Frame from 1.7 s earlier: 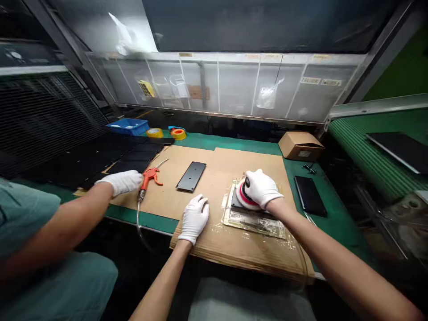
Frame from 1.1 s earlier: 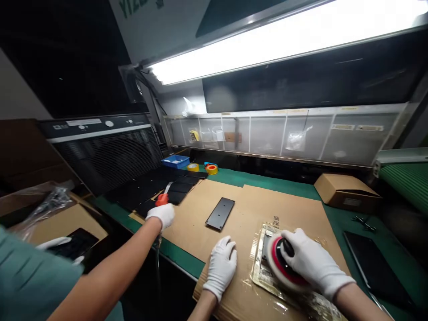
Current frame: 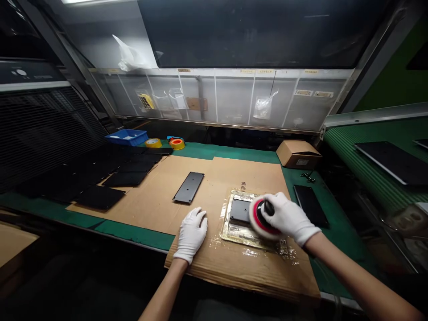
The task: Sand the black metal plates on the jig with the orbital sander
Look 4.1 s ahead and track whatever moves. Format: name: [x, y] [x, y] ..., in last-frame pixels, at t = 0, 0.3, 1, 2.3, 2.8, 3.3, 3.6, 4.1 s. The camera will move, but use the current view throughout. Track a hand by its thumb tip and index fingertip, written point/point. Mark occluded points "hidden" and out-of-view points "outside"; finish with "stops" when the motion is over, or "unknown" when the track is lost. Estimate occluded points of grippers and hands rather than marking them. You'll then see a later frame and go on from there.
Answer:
orbital sander with red and white pad: [265, 217] [262, 207] [265, 196] [259, 211] [262, 189] [269, 191] stops
black metal plate: [246, 213] [246, 213] [246, 213] [246, 213] [246, 213] [246, 213] [243, 206] [222, 292]
left hand: [205, 219]/[207, 214] [203, 219]/[206, 214] [204, 217]/[206, 212] [208, 217]/[209, 211] [209, 216]/[207, 209] [210, 219]/[210, 212] [210, 218]/[208, 208] [201, 248]/[236, 238]
right hand: [264, 210]/[264, 204] [261, 200]/[262, 195] [262, 194]/[263, 186] [258, 202]/[260, 194] [261, 186]/[267, 174] [250, 228]/[239, 197] [249, 223]/[240, 194] [238, 255]/[229, 235]

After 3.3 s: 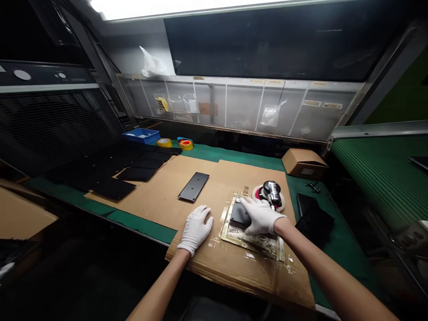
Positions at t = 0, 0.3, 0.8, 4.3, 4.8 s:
black metal plate: [246, 216] [244, 207] [228, 277] [177, 184] [177, 184]
black metal plate: [421, 163] hidden hidden [234, 254] [222, 316]
slim deburring knife: hidden hidden [331, 275] [331, 275] [315, 290]
left hand: [210, 218]/[211, 212] [211, 217]/[210, 208] [200, 242]/[234, 237] [252, 265]/[251, 234] [217, 315]/[235, 302]
right hand: [249, 231]/[240, 199] [248, 226]/[242, 197] [234, 252]/[228, 234] [256, 291]/[269, 241] unknown

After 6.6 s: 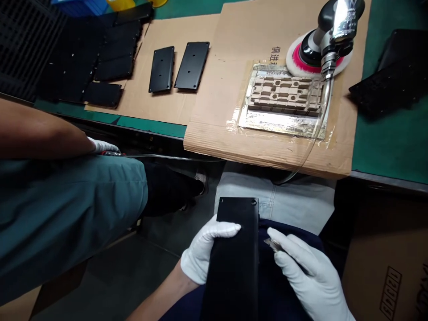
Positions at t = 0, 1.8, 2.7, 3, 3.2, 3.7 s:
orbital sander with red and white pad: [324, 43] [324, 43] [321, 30] [332, 13] outside [301, 61]
black metal plate: [234, 260] hidden [280, 74] [267, 72] [274, 77] [291, 80]
slim deburring knife: [281, 251] [293, 263] [361, 175] [378, 153] [388, 140] [388, 140]
right hand: [275, 256]/[271, 231] [294, 264]/[284, 242] [302, 12]/outside unknown

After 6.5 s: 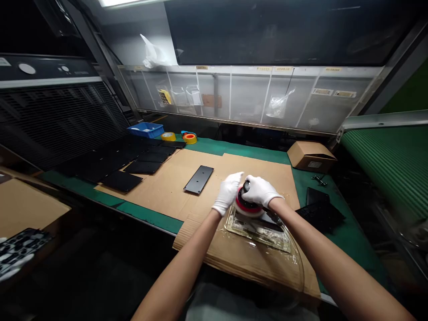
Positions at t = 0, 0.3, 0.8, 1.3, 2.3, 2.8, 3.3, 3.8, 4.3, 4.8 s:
orbital sander with red and white pad: [248, 201] [254, 208] [251, 208] [253, 202] [256, 210] [257, 206] [259, 209] [257, 211] [259, 204] [247, 195]
left hand: [239, 177]/[244, 175] [205, 204]/[208, 201] [210, 211]/[214, 209] stops

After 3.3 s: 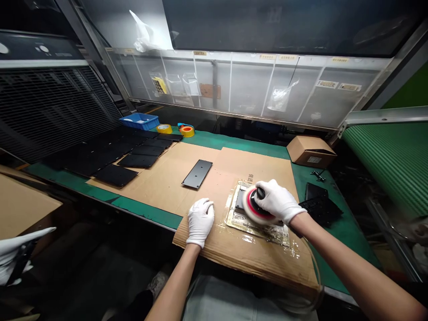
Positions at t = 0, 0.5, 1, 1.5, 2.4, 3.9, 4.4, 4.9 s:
orbital sander with red and white pad: [259, 204] [257, 207] [259, 199] [247, 190] [271, 198] [259, 203] [277, 205] [277, 203]
left hand: [211, 206]/[214, 205] [211, 206]/[214, 205] [211, 206]/[214, 205] [211, 206]/[214, 205] [211, 205]/[214, 204] [264, 176]/[268, 177] [288, 177]/[294, 179] [275, 177]/[279, 174]
right hand: [258, 195]/[258, 192] [258, 195]/[258, 192] [258, 191]/[258, 188] [245, 184]/[244, 177] [271, 192]/[272, 187] [256, 192]/[255, 185] [273, 196]/[272, 183] [273, 192]/[273, 188]

